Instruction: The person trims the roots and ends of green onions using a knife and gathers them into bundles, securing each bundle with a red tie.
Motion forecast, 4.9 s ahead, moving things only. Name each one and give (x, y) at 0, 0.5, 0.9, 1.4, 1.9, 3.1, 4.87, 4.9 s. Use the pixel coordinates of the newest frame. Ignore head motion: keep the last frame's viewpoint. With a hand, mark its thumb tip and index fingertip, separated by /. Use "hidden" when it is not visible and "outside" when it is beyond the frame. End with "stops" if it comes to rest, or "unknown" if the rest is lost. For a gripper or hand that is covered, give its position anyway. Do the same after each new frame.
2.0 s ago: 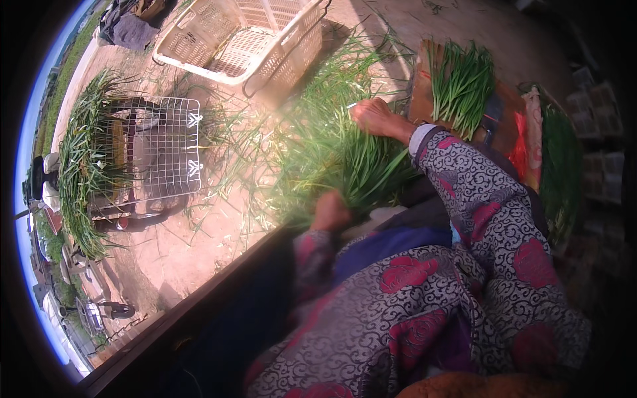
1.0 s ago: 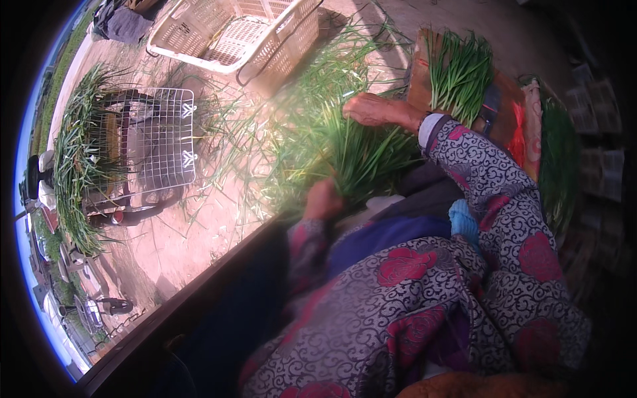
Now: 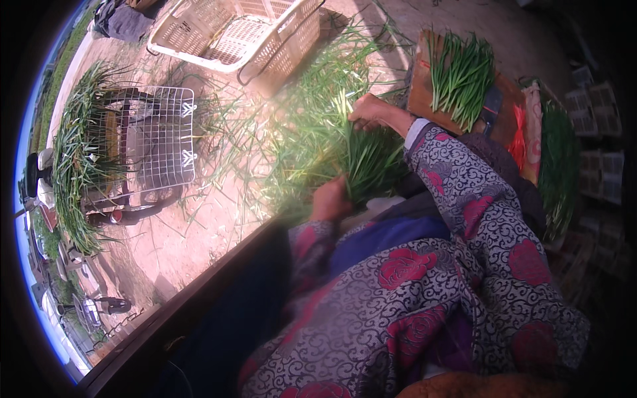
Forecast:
large bunch of green onions: (362, 151) (362, 146) (361, 155) (364, 154) (362, 152) (363, 152) (323, 98) (322, 103)
left hand: (358, 195)/(351, 176) (349, 184)/(342, 150) (355, 188)/(339, 153) (350, 188)/(347, 156) (356, 192)/(354, 159) (345, 188)/(351, 158) (346, 150)/(341, 131) (347, 153)/(342, 133)
right hand: (349, 118)/(353, 122) (355, 104)/(357, 107) (338, 127)/(334, 135) (384, 22)/(381, 24) (348, 105)/(351, 110) (366, 128)/(377, 128) (337, 138)/(334, 117) (334, 144)/(331, 122)

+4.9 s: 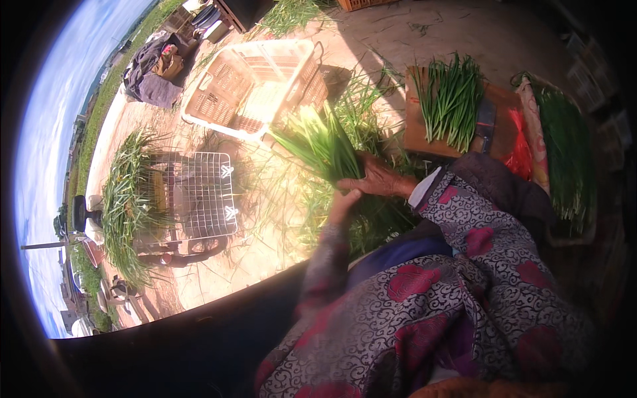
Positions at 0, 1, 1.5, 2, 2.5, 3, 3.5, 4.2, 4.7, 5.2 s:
large bunch of green onions: (330, 153) (340, 176) (339, 180) (337, 180) (335, 181) (332, 182) (336, 182) (320, 180) (318, 184) (330, 183)
small bunch of green onions: hidden (372, 161) (375, 154) (360, 158) (366, 148) (379, 150) (383, 158) (383, 192) (395, 171) (379, 165)
left hand: (358, 192)/(355, 175) (354, 209)/(364, 195) (353, 217)/(360, 201) (351, 217)/(361, 200) (351, 217)/(360, 207) (350, 214)/(360, 204) (346, 215)/(357, 204) (342, 199)/(341, 185) (338, 207)/(341, 202) (345, 212)/(352, 201)
right hand: (341, 185)/(339, 168) (368, 134)/(363, 135) (365, 104)/(366, 102) (360, 134)/(362, 124) (379, 106)/(380, 110) (376, 112)/(371, 122) (346, 134)/(352, 133) (360, 183)/(362, 179) (373, 146)/(379, 145) (339, 138)/(343, 130)

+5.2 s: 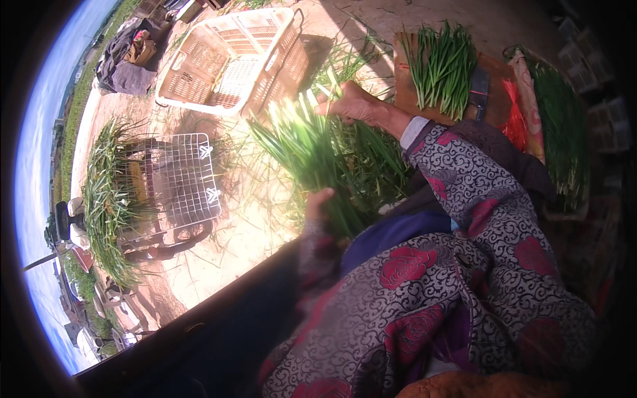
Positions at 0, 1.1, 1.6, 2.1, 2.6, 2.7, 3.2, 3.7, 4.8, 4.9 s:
large bunch of green onions: (311, 159) (297, 158) (304, 157) (304, 158) (306, 158) (306, 157) (308, 154) (292, 160) (300, 161) (300, 160)
small bunch of green onions: (364, 137) (362, 169) (366, 171) (368, 172) (367, 178) (367, 178) (365, 179) (374, 158) (363, 172) (360, 183)
left hand: (329, 190)/(336, 178) (322, 181)/(324, 167) (330, 177)/(321, 165) (330, 175)/(321, 161) (331, 174)/(321, 157) (332, 174)/(321, 157) (333, 171)/(325, 157) (321, 176)/(321, 168) (324, 179)/(322, 171) (324, 180)/(320, 169)
right hand: (318, 110)/(323, 102) (331, 157)/(329, 150) (340, 164)/(343, 157) (341, 161)/(340, 157) (343, 164)/(343, 158) (343, 163)/(343, 157) (341, 166)/(340, 155) (357, 140)/(353, 120) (326, 160)/(330, 149) (320, 167)/(328, 165)

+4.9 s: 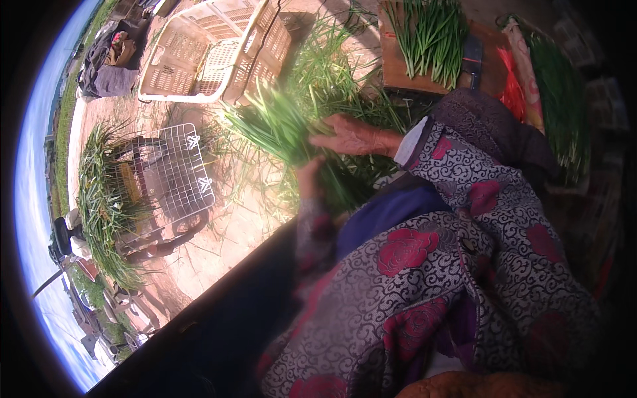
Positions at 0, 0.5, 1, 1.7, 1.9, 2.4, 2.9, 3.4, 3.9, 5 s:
small bunch of green onions: (356, 157) (369, 110) (366, 109) (365, 110) (360, 113) (365, 108) (361, 114) (371, 108) (362, 106) (371, 112)
left hand: (318, 156)/(313, 145) (316, 178)/(312, 160) (320, 181)/(326, 167) (313, 193)/(324, 178) (320, 186)/(329, 168) (322, 179)/(323, 163) (315, 183)/(322, 165) (310, 184)/(319, 163) (310, 181)/(318, 167) (305, 182)/(313, 168)
right hand: (313, 143)/(321, 140) (337, 69)/(337, 69) (327, 74)/(331, 87) (318, 71)/(331, 84) (314, 74)/(317, 70) (341, 59)/(343, 56) (318, 96)/(313, 86) (356, 73)/(358, 58) (330, 57)/(338, 73) (348, 85)/(358, 71)

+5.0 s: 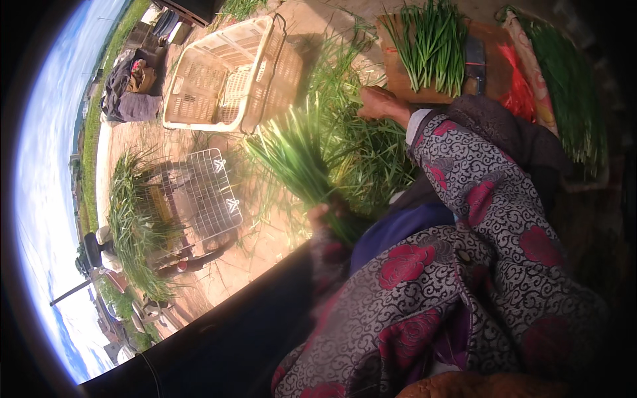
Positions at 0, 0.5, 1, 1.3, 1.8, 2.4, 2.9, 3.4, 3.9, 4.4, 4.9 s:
large bunch of green onions: (303, 169) (304, 168) (308, 167) (298, 173) (288, 179) (296, 178) (290, 181) (281, 184) (308, 165) (299, 167) (306, 174)
small bunch of green onions: (380, 134) (383, 119) (360, 143) (362, 142) (381, 129) (349, 159) (355, 136) (370, 139) (346, 161) (379, 125) (362, 140)
left hand: (321, 206)/(327, 193) (325, 202)/(332, 185) (330, 201)/(335, 185) (327, 203)/(332, 186) (318, 208)/(322, 181) (316, 209)/(322, 190) (316, 215)/(321, 186) (307, 211)/(315, 188) (329, 187)/(336, 173) (323, 196)/(327, 178) (324, 194)/(326, 180)
right hand: (355, 111)/(364, 95) (350, 69)/(355, 79) (314, 119)/(329, 120) (318, 113)/(323, 119) (373, 81)/(368, 65) (304, 137)/(310, 138) (318, 102)/(329, 99) (341, 97)/(349, 100) (312, 124)/(324, 105) (349, 87)/(347, 84) (324, 112)/(331, 108)

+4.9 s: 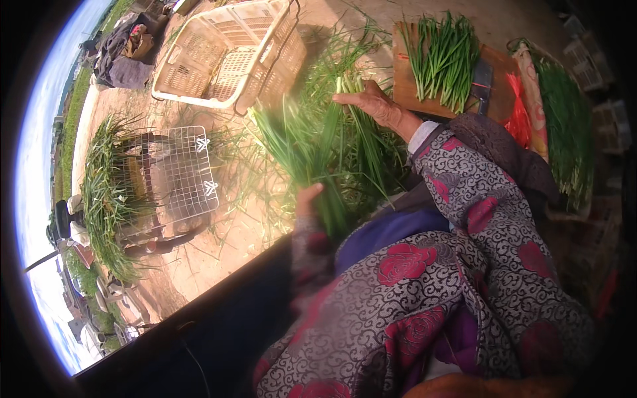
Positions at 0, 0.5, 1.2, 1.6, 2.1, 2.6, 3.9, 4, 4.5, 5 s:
large bunch of green onions: (303, 159) (276, 151) (296, 140) (297, 145) (308, 145) (281, 161) (308, 145) (303, 146) (300, 149) (269, 166)
small bunch of green onions: (368, 134) (376, 131) (373, 155) (366, 147) (362, 134) (396, 133) (362, 136) (361, 138) (365, 140) (376, 111)
left hand: (320, 183)/(322, 169) (306, 172)/(303, 161) (326, 151)/(319, 144) (325, 159)/(316, 146) (335, 170)/(326, 154) (306, 183)/(305, 162) (330, 174)/(335, 157) (322, 173)/(332, 161) (318, 171)/(328, 165) (293, 175)/(292, 168)
right hand: (337, 99)/(342, 96) (355, 99)/(362, 87) (344, 141)/(346, 135) (340, 122)/(340, 121) (326, 99)/(342, 87) (382, 71)/(387, 68) (321, 99)/(330, 95) (323, 98)/(332, 96) (325, 101)/(331, 103) (398, 29)/(392, 32)

